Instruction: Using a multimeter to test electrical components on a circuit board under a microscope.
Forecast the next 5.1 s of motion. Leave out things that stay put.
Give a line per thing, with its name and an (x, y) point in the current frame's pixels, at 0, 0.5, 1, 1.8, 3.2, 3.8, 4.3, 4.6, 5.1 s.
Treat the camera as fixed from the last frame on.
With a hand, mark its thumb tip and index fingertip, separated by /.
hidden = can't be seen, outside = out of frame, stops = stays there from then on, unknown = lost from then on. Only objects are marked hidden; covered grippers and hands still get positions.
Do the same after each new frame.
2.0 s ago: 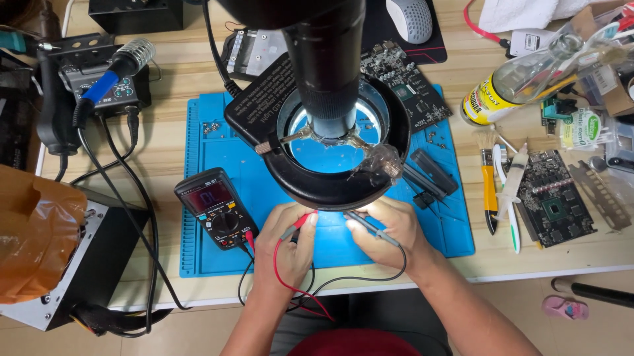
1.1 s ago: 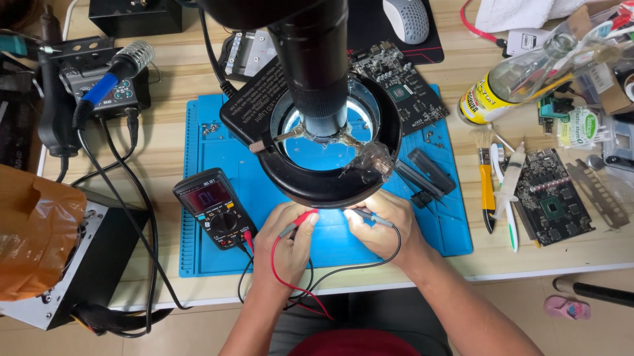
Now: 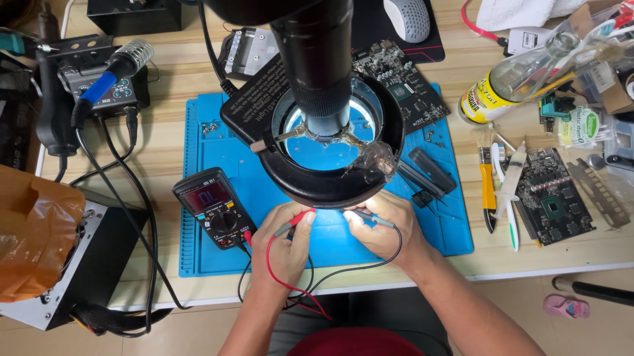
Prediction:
right hand: (351, 213)/(353, 212) (351, 213)/(349, 209) (350, 214)/(345, 207) (349, 213)/(346, 205) (351, 209)/(349, 209) (352, 209)/(357, 215) (351, 207)/(361, 218) stops

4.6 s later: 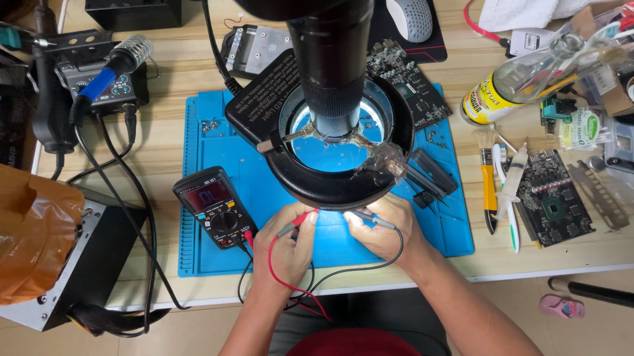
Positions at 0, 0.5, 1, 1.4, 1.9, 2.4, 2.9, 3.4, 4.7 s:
right hand: (352, 209)/(362, 219) (352, 207)/(365, 220) (352, 210)/(361, 221) (354, 208)/(361, 217) (353, 208)/(359, 218) (353, 210)/(362, 220) (351, 211)/(360, 219) (352, 209)/(360, 219) (351, 209)/(349, 210)

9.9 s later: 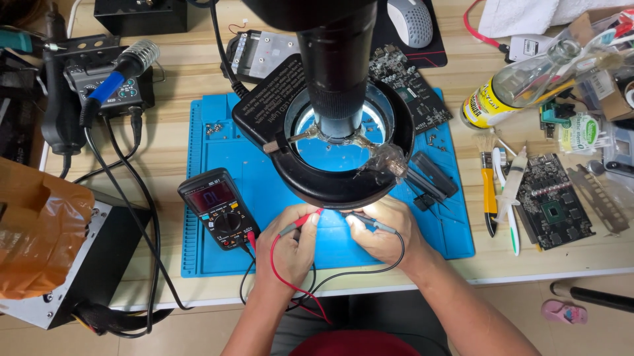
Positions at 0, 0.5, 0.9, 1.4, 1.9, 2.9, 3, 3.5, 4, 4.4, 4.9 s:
red multimeter probe: (300, 221) (299, 221) (299, 221) (300, 221) (300, 220) (300, 222) (300, 221) (300, 222) (299, 225) (305, 229) (331, 252)
black multimeter probe: (373, 222) (372, 222) (372, 222) (373, 222) (373, 222) (374, 222) (374, 222) (373, 221) (375, 226) (376, 221) (366, 246)
left hand: (312, 218)/(317, 214) (310, 218)/(317, 214) (312, 218)/(316, 215) (311, 218)/(317, 214) (312, 218)/(318, 214) (311, 218)/(318, 213) (312, 218)/(318, 214) (312, 218)/(317, 213) (314, 220)/(317, 213) (322, 222)/(325, 209) (334, 246)/(348, 221)
right hand: (352, 217)/(344, 209) (351, 216)/(352, 212) (351, 216)/(350, 211) (353, 217)/(346, 208) (352, 215)/(349, 211) (353, 215)/(352, 214) (352, 214)/(353, 216) (352, 215)/(354, 214) (351, 222)/(349, 215) (351, 213)/(348, 209) (350, 244)/(338, 234)

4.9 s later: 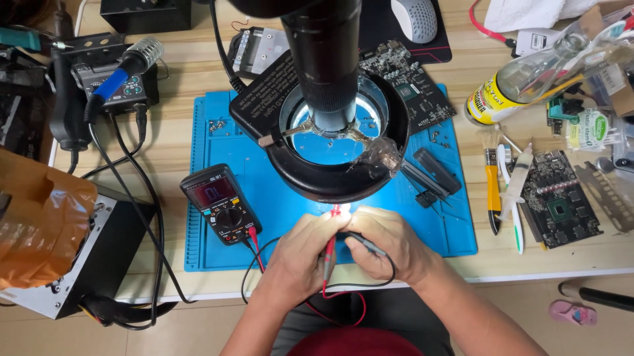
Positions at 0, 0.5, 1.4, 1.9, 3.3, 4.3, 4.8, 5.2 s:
red multimeter probe: (330, 247) (335, 261) (372, 222) (371, 215) stops
black multimeter probe: (365, 242) (357, 263) (300, 218) stops
left hand: (334, 241)/(347, 217) (340, 245)/(355, 236) (316, 219)/(322, 212) stops
right hand: (349, 240)/(337, 230) (350, 230)/(330, 216) (355, 216)/(357, 212) (351, 211)/(349, 199) stops

